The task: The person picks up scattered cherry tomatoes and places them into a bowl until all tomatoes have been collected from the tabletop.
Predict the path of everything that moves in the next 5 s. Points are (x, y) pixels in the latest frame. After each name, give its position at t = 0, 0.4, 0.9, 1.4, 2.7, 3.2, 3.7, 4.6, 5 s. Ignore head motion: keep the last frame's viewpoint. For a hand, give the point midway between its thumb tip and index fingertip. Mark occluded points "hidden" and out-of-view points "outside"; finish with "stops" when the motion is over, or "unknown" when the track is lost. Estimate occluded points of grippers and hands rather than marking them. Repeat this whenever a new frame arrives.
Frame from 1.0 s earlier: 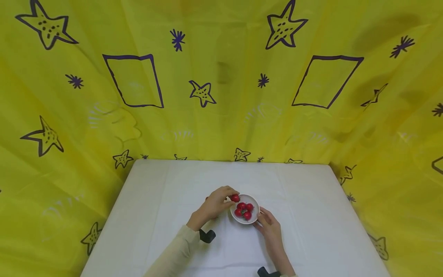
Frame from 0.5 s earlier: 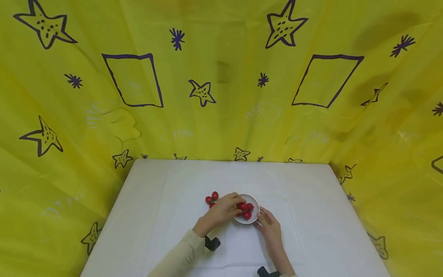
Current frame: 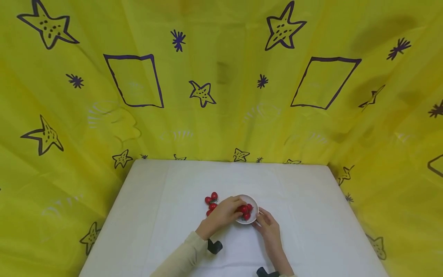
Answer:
red cherry tomato: (209, 213) (209, 213) (209, 213) (209, 213) (209, 213) (210, 217) (209, 217) (220, 208) (231, 207)
left hand: (249, 211) (249, 212) (249, 211) (242, 208) (217, 215) (215, 218) (214, 219) (223, 210) (237, 209)

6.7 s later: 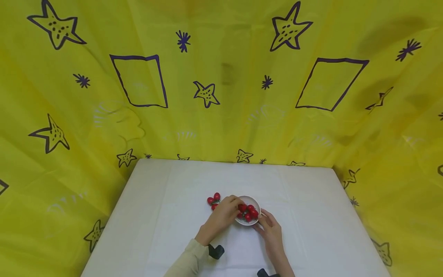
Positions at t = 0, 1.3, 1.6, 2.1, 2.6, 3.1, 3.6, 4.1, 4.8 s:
red cherry tomato: (214, 206) (214, 206) (218, 207) (220, 209) (219, 211) (222, 209) (228, 206) (237, 211) (239, 212)
left hand: (245, 209) (217, 212) (218, 213) (222, 212) (223, 213) (227, 211) (232, 208) (242, 212) (242, 213)

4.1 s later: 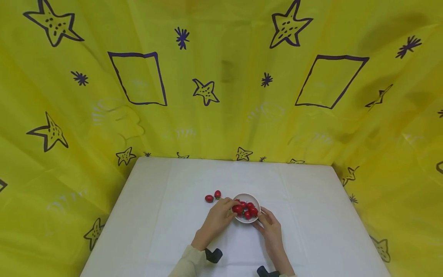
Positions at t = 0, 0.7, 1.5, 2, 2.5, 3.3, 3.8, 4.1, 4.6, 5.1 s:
red cherry tomato: (209, 199) (209, 199) (209, 199) (209, 199) (209, 198) (209, 197) (221, 195) (232, 195) (240, 201) (239, 202)
left hand: (241, 210) (241, 210) (231, 202) (216, 197) (215, 198) (215, 198) (229, 196) (238, 197) (245, 202) (246, 204)

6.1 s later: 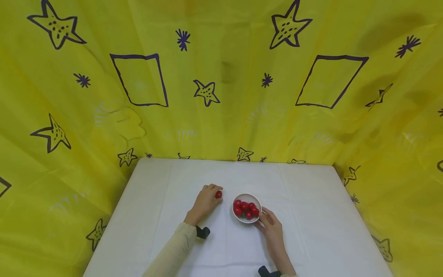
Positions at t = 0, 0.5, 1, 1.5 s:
red cherry tomato: (219, 194) (219, 194) (231, 194) (241, 203)
left hand: (226, 196) (226, 196) (238, 196) (247, 203)

